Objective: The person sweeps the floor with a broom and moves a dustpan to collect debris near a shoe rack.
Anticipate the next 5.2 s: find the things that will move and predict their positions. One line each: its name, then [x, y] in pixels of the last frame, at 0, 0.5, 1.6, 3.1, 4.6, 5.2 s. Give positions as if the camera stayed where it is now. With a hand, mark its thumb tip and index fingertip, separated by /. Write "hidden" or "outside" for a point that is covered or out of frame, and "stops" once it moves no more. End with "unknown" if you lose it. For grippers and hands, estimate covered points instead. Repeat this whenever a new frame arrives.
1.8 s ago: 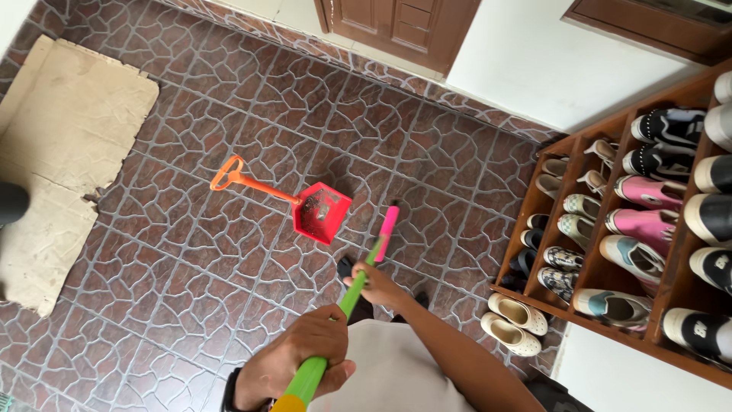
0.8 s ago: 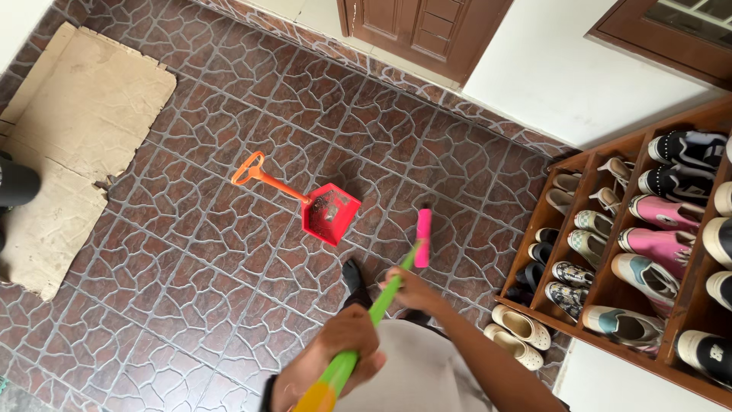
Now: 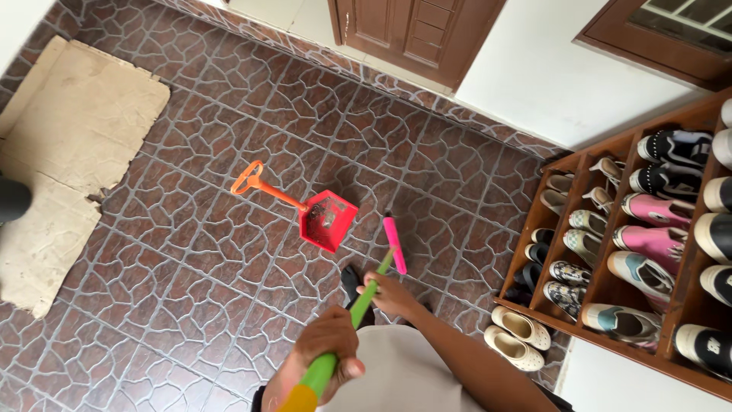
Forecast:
broom with green handle and pink head: [364, 303] [410, 319] [364, 303] [354, 234] [508, 242] [481, 234]
red dustpan with orange handle: [312, 214] [312, 214] [312, 214] [303, 188] [369, 120] [372, 112]
left hand: [368, 371]/[344, 360] [404, 347]/[384, 349] [357, 317]/[343, 326] [267, 190]/[268, 162] [313, 85]/[311, 85] [309, 78]/[312, 73]
right hand: [359, 292]/[369, 289] [403, 306]/[410, 302] [363, 295]/[373, 293] [375, 238]/[383, 236] [482, 230]/[483, 234] [471, 228]/[478, 225]

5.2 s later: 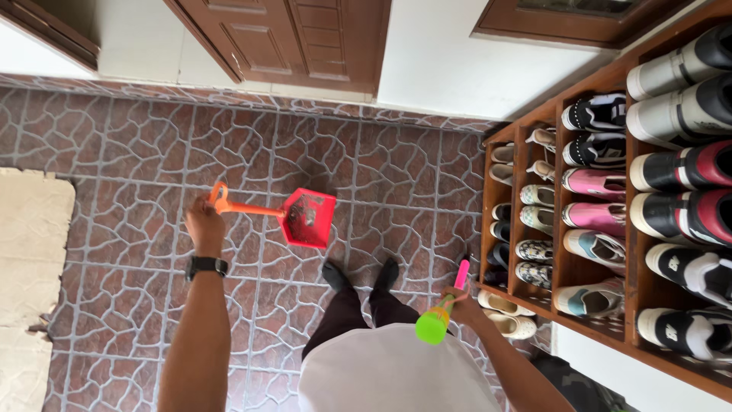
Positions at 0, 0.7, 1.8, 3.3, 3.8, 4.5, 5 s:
broom with green handle and pink head: [444, 308] [399, 315] [403, 295] [311, 310] [367, 304] [354, 295] [299, 286]
left hand: [208, 204]/[210, 195] [341, 330]/[352, 281] [397, 327]/[385, 328] [316, 394]/[279, 404] [346, 357]/[329, 361] [311, 341]/[297, 348] [288, 350]/[258, 356]
right hand: [432, 304]/[438, 297] [420, 301]/[419, 297] [404, 281]/[409, 273] [310, 295]/[318, 288] [373, 292]/[377, 287] [373, 291]/[375, 281] [300, 276]/[313, 273]

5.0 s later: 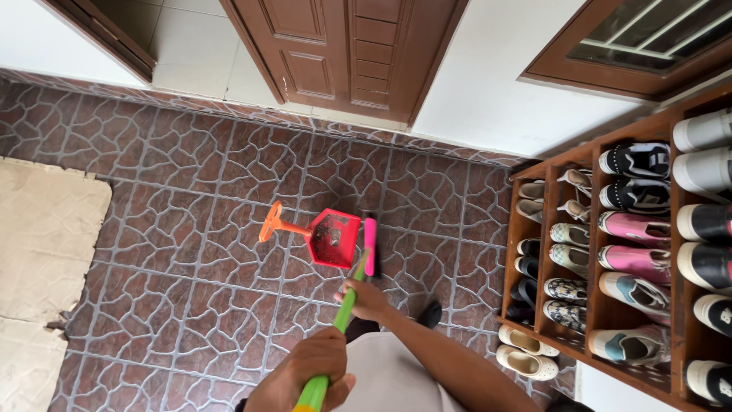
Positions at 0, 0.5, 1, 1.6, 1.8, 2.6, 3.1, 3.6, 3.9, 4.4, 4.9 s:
broom with green handle and pink head: [345, 310] [391, 294] [494, 294] [514, 278] [501, 279] [466, 265] [466, 211] [463, 212] [445, 213] [479, 194] [428, 194]
red dustpan with orange handle: [318, 236] [318, 236] [335, 222] [342, 183] [346, 181] [335, 190] stops
left hand: [353, 378]/[326, 382] [297, 242]/[285, 222] [282, 193]/[279, 193] [296, 140]/[292, 136] [299, 133]/[296, 126] [367, 197]/[363, 177] [480, 204]/[474, 185] [479, 216]/[459, 216] [471, 214]/[451, 215] [491, 190]/[487, 182] [456, 183]/[440, 183]
right hand: [337, 298]/[349, 297] [424, 277]/[427, 272] [486, 280]/[488, 274] [508, 267]/[508, 264] [501, 267]/[501, 263] [479, 252]/[482, 250] [450, 217]/[458, 221] [453, 215]/[460, 214] [427, 215]/[436, 214] [467, 200]/[478, 186] [417, 208]/[421, 202]

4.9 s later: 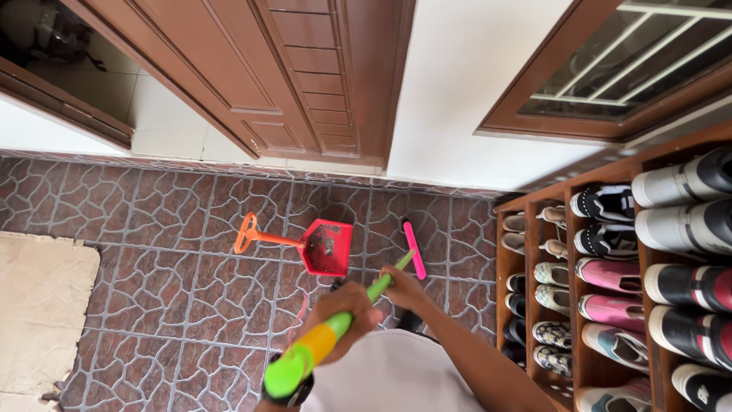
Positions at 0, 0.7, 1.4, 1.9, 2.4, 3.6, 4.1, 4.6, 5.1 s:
broom with green handle and pink head: [376, 288] [367, 294] [355, 293] [386, 306] [339, 313] [308, 322] [372, 317] [311, 314] [355, 316]
left hand: [383, 312]/[366, 313] [376, 327]/[354, 333] [361, 330]/[338, 338] [363, 350]/[351, 347] [329, 356]/[310, 347] [294, 394]/[261, 401] [343, 351]/[331, 354] [292, 388]/[261, 395] [332, 357]/[315, 361]
right hand: [378, 286]/[381, 278] [364, 288]/[370, 285] [353, 283]/[363, 280] [389, 295]/[397, 293] [337, 304]/[351, 303] [309, 315]/[323, 309] [384, 310]/[388, 301] [319, 304]/[330, 299] [367, 314]/[368, 306]

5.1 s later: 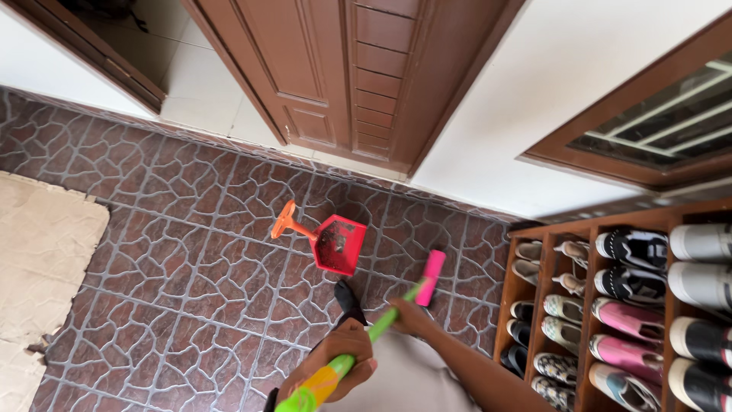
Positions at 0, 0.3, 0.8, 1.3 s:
broom with green handle and pink head: [383, 323] [355, 313] [425, 338] [441, 353]
red dustpan with orange handle: [323, 240] [323, 240] [336, 243] [336, 251]
left hand: [376, 367]/[358, 369] [364, 376]/[343, 385] [295, 230]/[276, 207] [279, 239]/[278, 248]
right hand: [385, 320]/[387, 311] [344, 308]/[354, 303] [440, 333]/[445, 325] [454, 348]/[456, 341]

